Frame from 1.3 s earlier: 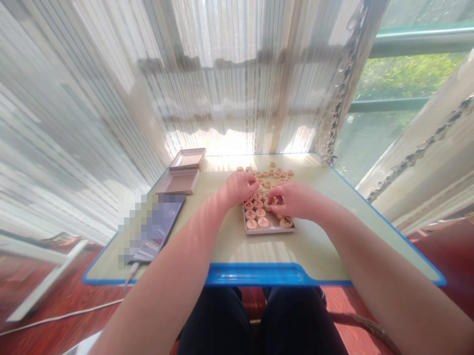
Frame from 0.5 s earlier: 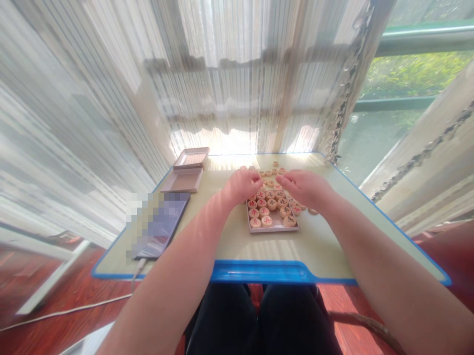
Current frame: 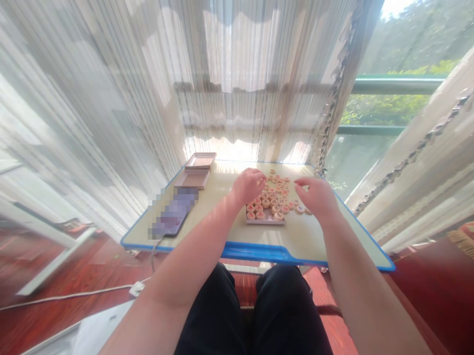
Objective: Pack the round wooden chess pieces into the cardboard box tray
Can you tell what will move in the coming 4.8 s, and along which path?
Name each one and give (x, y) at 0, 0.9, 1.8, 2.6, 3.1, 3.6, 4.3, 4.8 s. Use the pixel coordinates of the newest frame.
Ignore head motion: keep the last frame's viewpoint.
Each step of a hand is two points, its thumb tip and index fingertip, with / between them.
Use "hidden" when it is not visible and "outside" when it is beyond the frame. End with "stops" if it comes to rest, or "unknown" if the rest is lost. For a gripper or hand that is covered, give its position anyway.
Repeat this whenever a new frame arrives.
round wooden chess piece: (299, 208) (299, 212) (292, 207) (293, 201) (286, 202) (268, 215) stops
left hand: (262, 182)/(267, 182) (246, 183)/(246, 177) (239, 192)/(243, 190) (238, 189)/(244, 187) (242, 190)/(246, 189) stops
right hand: (297, 187)/(294, 185) (297, 213)/(294, 208) (296, 200)/(296, 201) (293, 199)/(296, 193) (283, 203)/(283, 197) (269, 220)/(266, 215) (272, 219)/(267, 219) (271, 222)/(265, 222)

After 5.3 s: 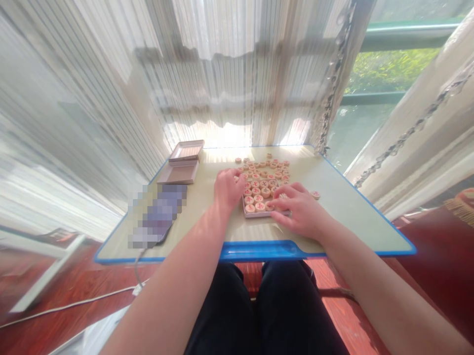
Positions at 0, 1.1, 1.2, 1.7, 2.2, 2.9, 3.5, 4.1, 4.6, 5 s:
left hand: (241, 175)/(242, 177) (229, 174)/(234, 169) (218, 175)/(224, 167) (225, 183)/(227, 177) (225, 194)/(227, 195) (262, 201)/(260, 194) (275, 206)/(268, 210) (273, 204)/(273, 194) (270, 200)/(270, 192) (269, 200)/(271, 191)
right hand: (272, 213)/(267, 207) (276, 212)/(271, 212) (276, 209)/(270, 208) (276, 202)/(272, 193) (276, 201)/(274, 193) (274, 200)/(270, 197) (278, 199)/(272, 200) (279, 197)/(275, 199) (281, 200)/(274, 194) (278, 199)/(272, 193)

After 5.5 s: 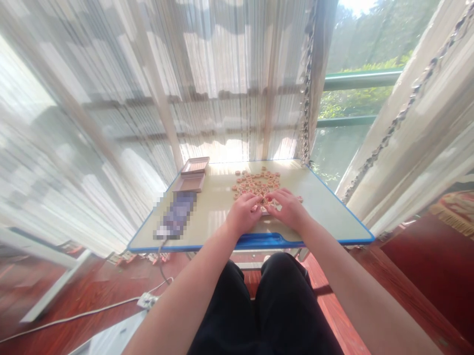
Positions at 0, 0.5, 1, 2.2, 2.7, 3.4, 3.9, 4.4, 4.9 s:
left hand: (259, 205)/(264, 198) (254, 207)/(264, 206) (256, 207)/(264, 211) (233, 181)/(242, 177) (236, 174)/(242, 176) (234, 173)/(239, 176) (242, 176)/(246, 179) (245, 177)/(249, 181) (247, 178)/(250, 183)
right hand: (267, 204)/(265, 200) (267, 209)/(265, 205) (266, 209)/(263, 206) (276, 189)/(271, 188) (264, 181)/(261, 183) (265, 180)/(266, 177) (266, 181)/(266, 179) (266, 182)/(266, 183) (261, 182)/(263, 182)

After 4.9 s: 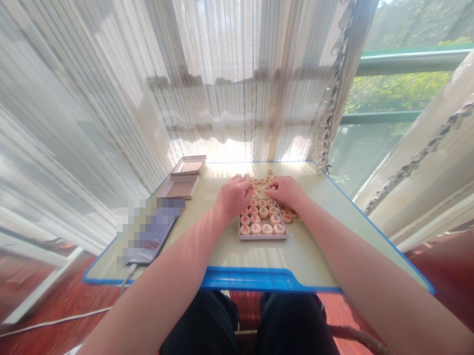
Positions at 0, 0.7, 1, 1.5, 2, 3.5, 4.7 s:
round wooden chess piece: (270, 189) (267, 213) (266, 214) (266, 217) (266, 219) stops
left hand: (248, 188)/(252, 193) (249, 193)/(254, 199) (249, 193)/(252, 201) (248, 193)/(250, 202) (247, 193)/(250, 201) (247, 194)/(251, 201) (239, 186)/(245, 181)
right hand: (266, 191)/(268, 191) (267, 218)/(268, 214) (268, 219)/(266, 213) (268, 222)/(266, 215) (270, 220)/(265, 216) (271, 222)/(264, 224) (278, 201)/(267, 194)

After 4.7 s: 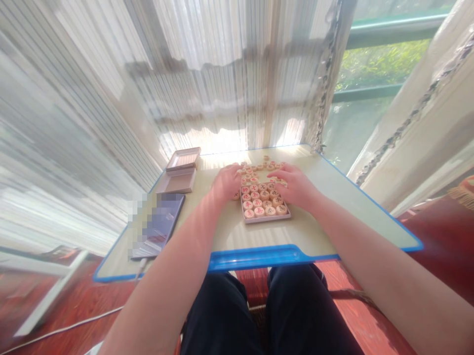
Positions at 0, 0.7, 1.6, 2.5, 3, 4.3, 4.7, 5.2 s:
left hand: (238, 173)/(244, 168) (241, 182)/(249, 180) (239, 180)/(248, 176) (241, 176)/(246, 177) (244, 179)/(244, 176) (263, 194)/(268, 195) (263, 199)/(266, 204) (242, 177)/(251, 177)
right hand: (278, 183)/(267, 178) (273, 178)/(268, 176) (283, 197)/(274, 201) (286, 190)/(274, 191) (285, 189)/(278, 190) (280, 191)/(273, 194) (281, 199)/(272, 206) (285, 189)/(273, 187)

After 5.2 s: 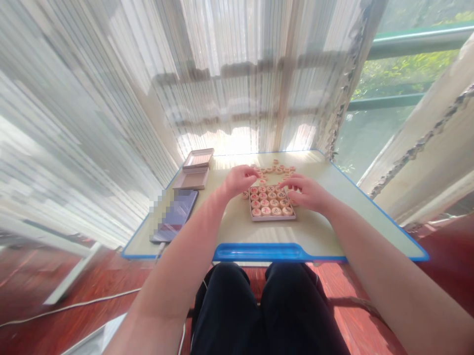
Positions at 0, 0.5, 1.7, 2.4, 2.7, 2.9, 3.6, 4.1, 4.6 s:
left hand: (252, 178)/(259, 179) (253, 182)/(258, 183) (244, 180)/(252, 181) (250, 182)/(253, 184) (255, 181)/(248, 189) (255, 178)/(248, 187) (251, 168)/(253, 168) (249, 178)/(247, 173) (241, 168)/(236, 162)
right hand: (291, 192)/(280, 189) (282, 195)/(279, 195) (283, 183)/(280, 184) (285, 183)/(280, 183) (286, 182)/(282, 182) (286, 182)/(281, 182) (285, 181)/(282, 182) (288, 184)/(288, 178) (292, 173)/(294, 168)

